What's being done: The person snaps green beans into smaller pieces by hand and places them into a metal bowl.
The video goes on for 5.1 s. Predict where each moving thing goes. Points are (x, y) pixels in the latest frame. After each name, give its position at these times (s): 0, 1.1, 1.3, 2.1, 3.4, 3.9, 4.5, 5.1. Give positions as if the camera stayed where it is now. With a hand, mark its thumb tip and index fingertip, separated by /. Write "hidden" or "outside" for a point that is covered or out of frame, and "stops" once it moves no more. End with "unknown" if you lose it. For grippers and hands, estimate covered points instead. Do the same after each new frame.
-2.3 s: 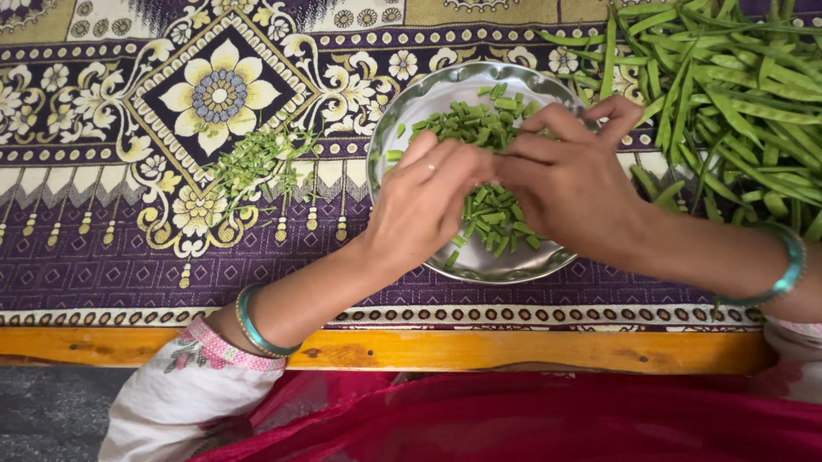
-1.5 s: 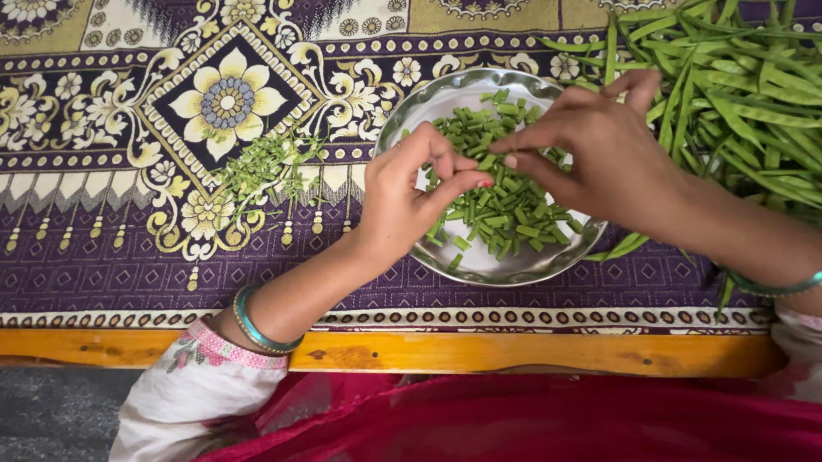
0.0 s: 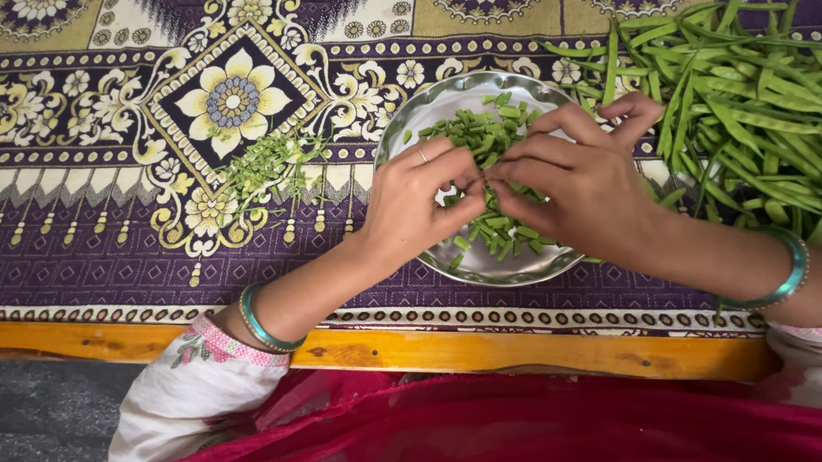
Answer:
green bean pod: hidden hidden hidden hidden (470, 151) (468, 165) (466, 196) (455, 188)
left hand: (475, 189)/(465, 184) (390, 144)/(393, 148) (274, 103)/(242, 105) (459, 233)/(469, 231) (455, 160)/(464, 128) (463, 175)/(468, 162) (453, 160)/(460, 156) (446, 152)/(454, 144)
right hand: (496, 189)/(499, 178) (517, 139)/(512, 127) (515, 155)/(501, 139) (778, 96)/(795, 80) (473, 183)/(489, 159) (466, 143)/(474, 150) (471, 161)/(474, 160) (469, 100)/(491, 96)

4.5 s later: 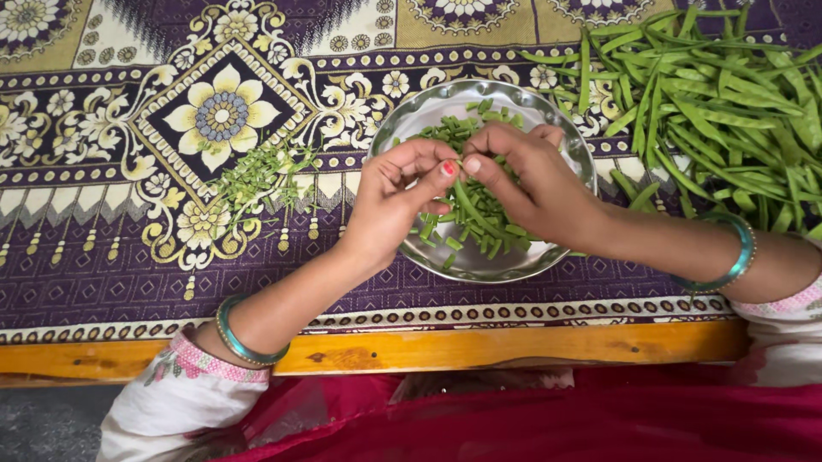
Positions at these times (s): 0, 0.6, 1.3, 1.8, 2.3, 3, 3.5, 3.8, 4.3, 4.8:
green bean pod: (465, 201) (454, 194) (445, 227) (477, 190) (482, 185) (481, 174) (480, 180) (479, 184) (469, 186) (439, 166)
left hand: (451, 168)/(457, 163) (445, 160)/(451, 152) (474, 195)/(468, 163) (477, 199)/(480, 165) (477, 196)/(474, 176) (476, 186)/(458, 183) (478, 195)/(455, 174) (472, 194)/(466, 180) (471, 186)/(471, 172) (457, 170)/(461, 152)
right hand: (469, 168)/(471, 167) (463, 111)/(483, 107) (362, 128)/(368, 110) (504, 201)/(502, 186) (505, 195)/(498, 184) (494, 185)/(484, 176) (533, 169)/(509, 157) (498, 193)/(494, 171) (487, 189)/(485, 180) (507, 139)/(495, 123)

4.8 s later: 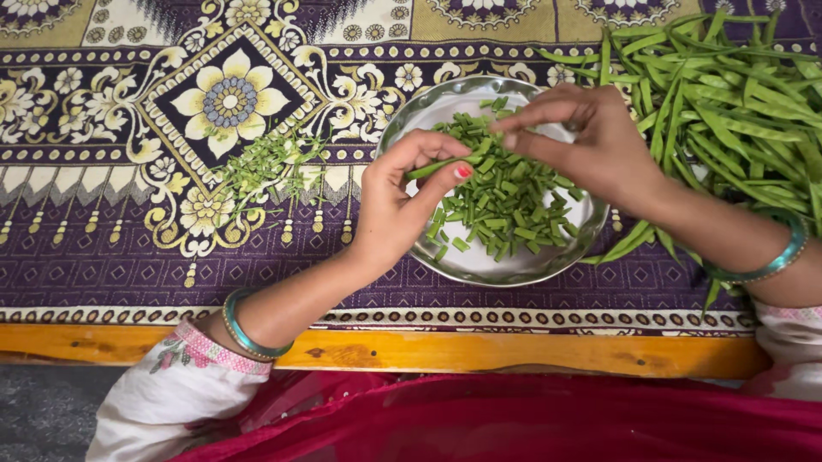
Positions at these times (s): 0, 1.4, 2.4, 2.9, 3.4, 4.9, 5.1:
green bean pod: (443, 166) (488, 176) (483, 179) (484, 181) (465, 175) (490, 170) (491, 169)
left hand: (461, 170)/(466, 152) (478, 190)/(471, 183) (467, 184)/(465, 173) (478, 189)/(461, 185) (473, 185)/(480, 168) (481, 185)/(477, 170) (483, 187)/(481, 171)
right hand: (515, 140)/(504, 123) (498, 181)/(488, 179) (497, 194)/(496, 180) (496, 193)/(492, 185) (522, 187)/(511, 174) (508, 182)/(496, 168) (513, 176)/(499, 164)

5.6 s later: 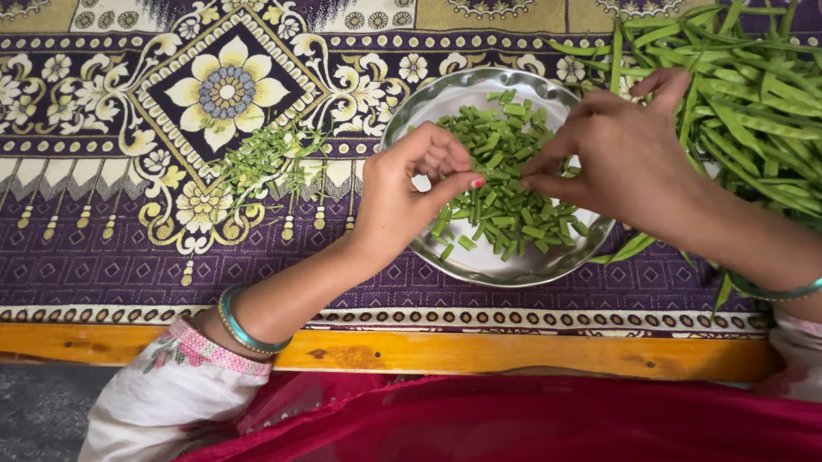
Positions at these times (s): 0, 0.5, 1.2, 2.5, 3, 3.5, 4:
left hand: (477, 175)/(464, 158) (485, 194)/(486, 180) (477, 177)/(472, 174) (243, 90)/(239, 84) (433, 191)/(420, 191) (214, 71)/(234, 68) (211, 104)/(225, 102)
right hand: (540, 185)/(539, 173) (508, 192)/(509, 178) (500, 180)/(503, 169) (493, 210)/(475, 204) (648, 123)/(637, 110) (720, 112)/(731, 101) (641, 165)/(640, 155)

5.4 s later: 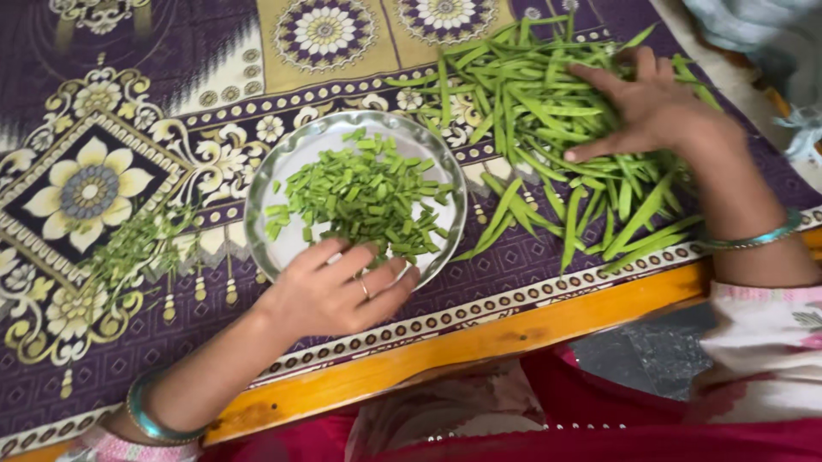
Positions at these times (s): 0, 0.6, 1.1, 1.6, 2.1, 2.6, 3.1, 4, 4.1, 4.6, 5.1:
green bean pod: hidden hidden hidden hidden hidden hidden hidden (572, 99) (576, 90) (480, 134) (328, 190)
heap of whole green beans: (572, 135) (592, 136) (593, 138) (596, 137) (580, 137) (571, 136) (516, 132) stops
left hand: (395, 281)/(408, 269) (402, 300)/(415, 287) (400, 300)/(414, 289) (399, 308)/(412, 295) (398, 308)/(407, 294) (402, 308)/(408, 297) (405, 306)/(410, 297) (424, 314)/(396, 273) (419, 305)/(392, 265) (389, 251)/(383, 233) (317, 204)/(319, 184)
right hand: (577, 164)/(577, 68) (617, 93)/(612, 51) (571, 128)/(590, 68) (577, 139)/(602, 76) (593, 97)/(577, 55) (599, 119)/(575, 82) (606, 66)/(622, 56) (565, 113)/(564, 93) (569, 92)/(580, 79) (491, 122)/(477, 118) (341, 192)/(345, 183)

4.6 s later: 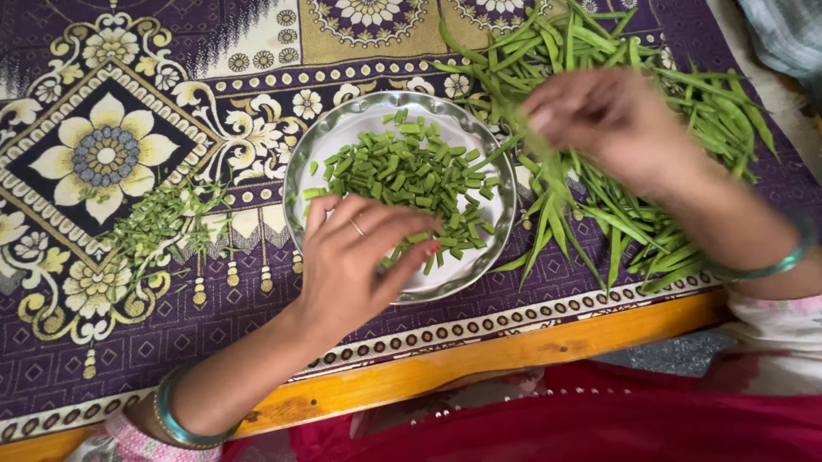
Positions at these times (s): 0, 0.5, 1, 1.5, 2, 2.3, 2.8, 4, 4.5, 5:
green bean pod: (529, 131) (378, 178) (379, 199) (380, 222) (378, 222) (388, 217) (344, 184) (387, 198) (371, 187) (388, 197)
left hand: (432, 246)/(430, 227) (364, 192)/(367, 171) (378, 205)/(360, 199) (366, 198)/(360, 186) (344, 166)/(336, 165) (371, 178)/(364, 156) (354, 183)/(345, 161) (393, 201)/(380, 212) (370, 198)/(365, 181) (390, 209)/(388, 195)
right hand: (544, 119)/(529, 114) (394, 182)/(396, 173) (388, 198)/(390, 191) (388, 196)/(385, 215) (204, 75)/(223, 81) (100, 163)/(88, 133) (394, 176)/(390, 164) (450, 121)/(450, 111) (445, 200)/(430, 181) (402, 197)/(403, 188)

